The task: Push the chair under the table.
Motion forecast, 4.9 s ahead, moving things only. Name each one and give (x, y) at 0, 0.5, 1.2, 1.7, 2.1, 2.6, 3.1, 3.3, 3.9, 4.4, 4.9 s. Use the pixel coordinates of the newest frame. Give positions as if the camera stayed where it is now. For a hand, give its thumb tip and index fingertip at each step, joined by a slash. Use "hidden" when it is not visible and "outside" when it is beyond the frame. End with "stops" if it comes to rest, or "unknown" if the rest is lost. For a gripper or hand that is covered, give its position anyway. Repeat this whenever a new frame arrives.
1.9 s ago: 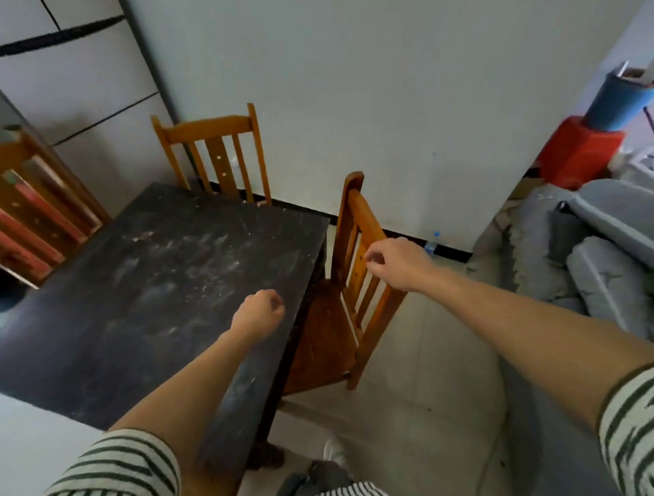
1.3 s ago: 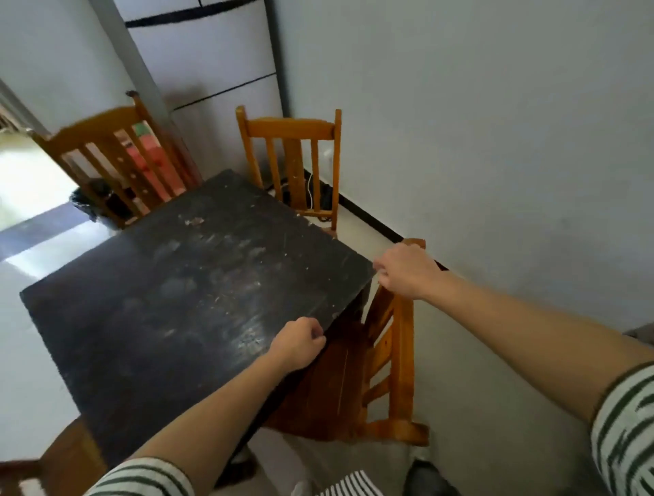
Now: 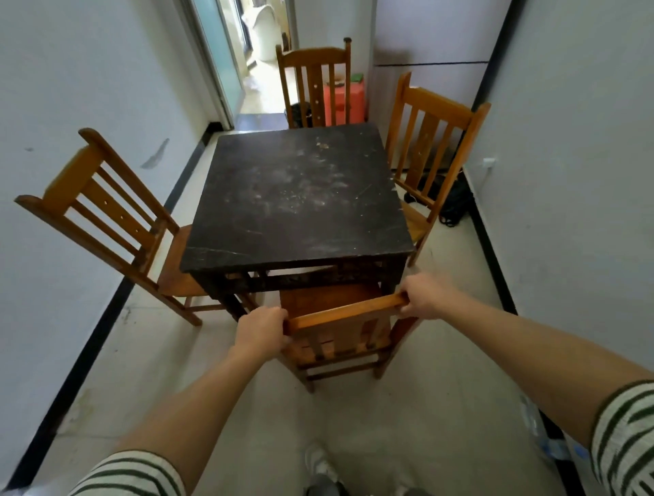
reddish-brown wooden slat-back chair: (339, 327) (333, 341) (334, 346) (332, 346) (334, 346) (322, 353) stops
wooden slat-back chair with white tie: (421, 169) (421, 169) (421, 169) (421, 169) (421, 169) (421, 169) (421, 169) (421, 169) (423, 156) (419, 160) (434, 157)
left hand: (296, 332)/(292, 329) (282, 355)/(275, 352) (278, 356)/(270, 352) (274, 356)/(268, 352) (283, 362)/(280, 355) (418, 259)/(410, 262) (439, 197)/(433, 200) (435, 158)/(429, 164) (426, 96)/(414, 101) (424, 87)/(419, 93) (446, 91)/(439, 96)
right hand: (394, 315)/(403, 305) (389, 338)/(401, 335) (387, 349)/(398, 342) (382, 354)/(395, 350) (383, 331)/(398, 344) (510, 261)/(509, 262) (527, 192)/(524, 194) (513, 147)/(511, 151) (467, 105)/(462, 98) (465, 117)/(465, 115) (483, 120)/(488, 117)

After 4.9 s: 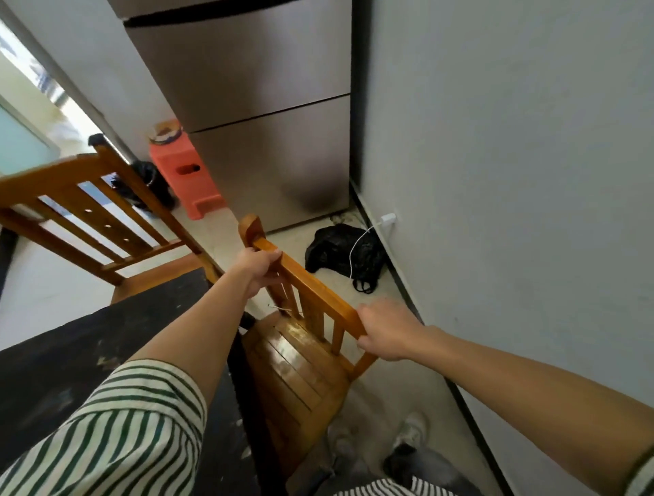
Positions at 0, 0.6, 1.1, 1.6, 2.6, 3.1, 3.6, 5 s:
wooden slat-back chair with white tie: (305, 337) (330, 325) (328, 317) (336, 314) (335, 313) (336, 314) (339, 297) (339, 297)
left hand: (280, 254)/(275, 256) (337, 236)/(334, 237) (323, 213)/(311, 210) (340, 206)/(338, 207) (332, 194)/(329, 189) (315, 247)/(308, 243) (272, 480)/(261, 472) unknown
right hand: (355, 333)/(361, 326) (389, 333)/(398, 324) (399, 310)/(399, 300) (407, 310)/(407, 301) (397, 313)/(402, 304) (387, 297)/(388, 272) (367, 405)/(362, 392) unknown

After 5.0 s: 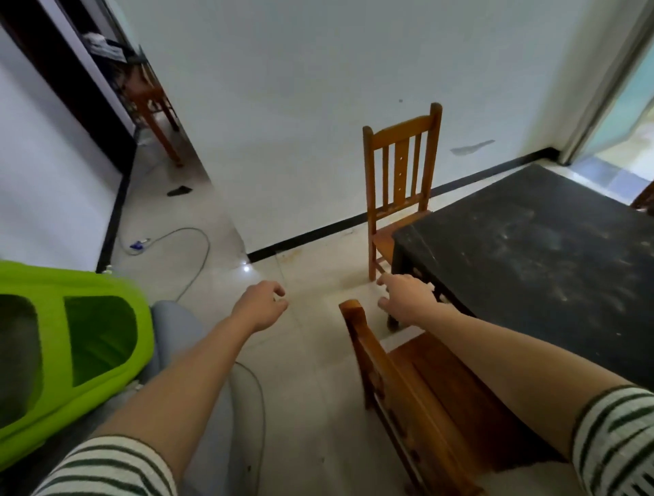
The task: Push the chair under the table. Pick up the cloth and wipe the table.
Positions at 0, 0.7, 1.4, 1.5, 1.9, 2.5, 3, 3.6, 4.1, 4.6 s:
left hand: (286, 298)/(281, 292) (255, 193)/(257, 194) (289, 120)/(289, 122) (299, 113)/(299, 115) (351, 95)/(353, 98) (441, 90)/(443, 92) (522, 84)/(526, 87) (619, 76)/(622, 79) outside outside
right hand: (377, 297)/(376, 279) (303, 197)/(308, 191) (329, 110)/(332, 108) (336, 103)/(340, 100) (384, 90)/(390, 89) (460, 97)/(468, 100) (525, 100)/(530, 106) (633, 92)/(639, 99) outside outside

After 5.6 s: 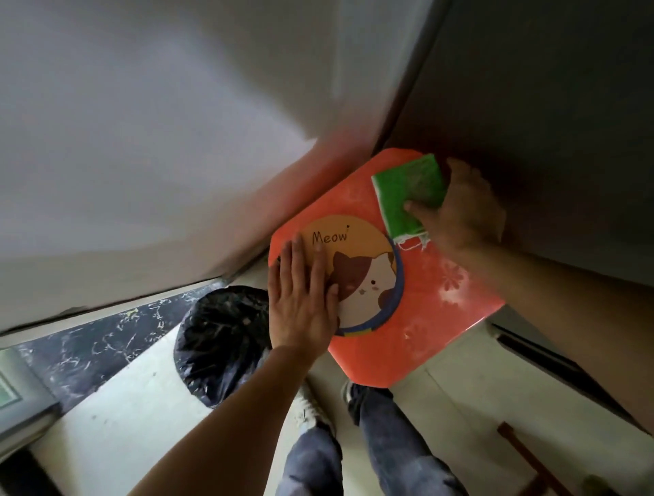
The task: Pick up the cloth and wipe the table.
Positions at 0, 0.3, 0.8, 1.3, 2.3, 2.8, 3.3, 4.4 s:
green cloth: (409, 196) (426, 206) (372, 385) (296, 389) outside outside outside outside
small trash bin with black liner: (225, 343) (225, 343) (225, 343) (245, 340) outside outside outside outside
left hand: (331, 282)/(314, 246) (332, 279)/(314, 242) (237, 344)/(247, 313) (181, 364)/(177, 352) outside outside outside outside
right hand: (408, 201)/(449, 163) (430, 212)/(448, 198) (377, 400)/(385, 389) (285, 386)/(292, 391) outside outside outside outside

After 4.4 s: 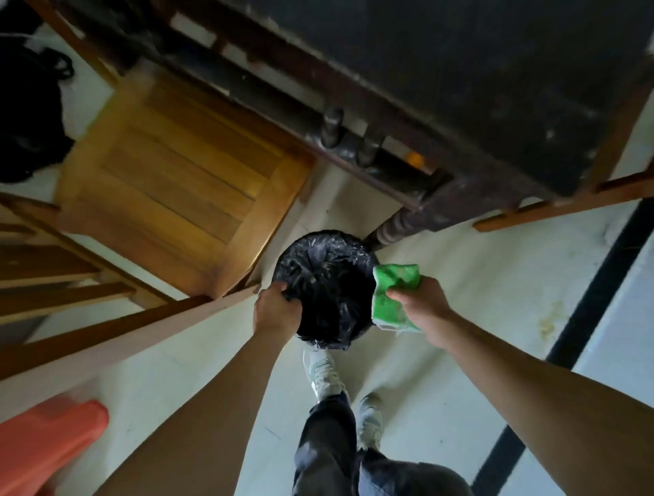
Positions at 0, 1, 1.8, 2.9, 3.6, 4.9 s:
green cloth: (394, 296) outside outside outside outside outside
left hand: (290, 302)/(287, 286) outside/(354, 3) outside outside outside outside
right hand: (388, 293)/(397, 289) outside outside outside outside outside

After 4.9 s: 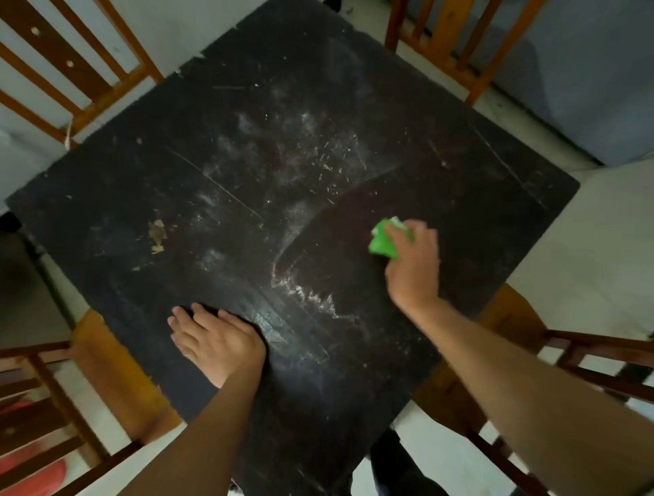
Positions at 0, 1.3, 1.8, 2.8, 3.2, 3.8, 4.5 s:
green cloth: (385, 238) (437, 233) (507, 187) (486, 147) (473, 112) (450, 131) (389, 125)
left hand: (218, 315)/(192, 311) (218, 314)/(194, 312) (218, 315)/(194, 311) (365, 246)/(355, 228) (364, 246)/(356, 227) (366, 252)/(360, 229) (168, 233)/(153, 219)
right hand: (400, 265)/(392, 229) (442, 256)/(455, 225) (511, 205)/(524, 183) (494, 163)/(503, 142) (470, 123)/(473, 102) (454, 140)/(457, 110) (395, 138)/(395, 112)

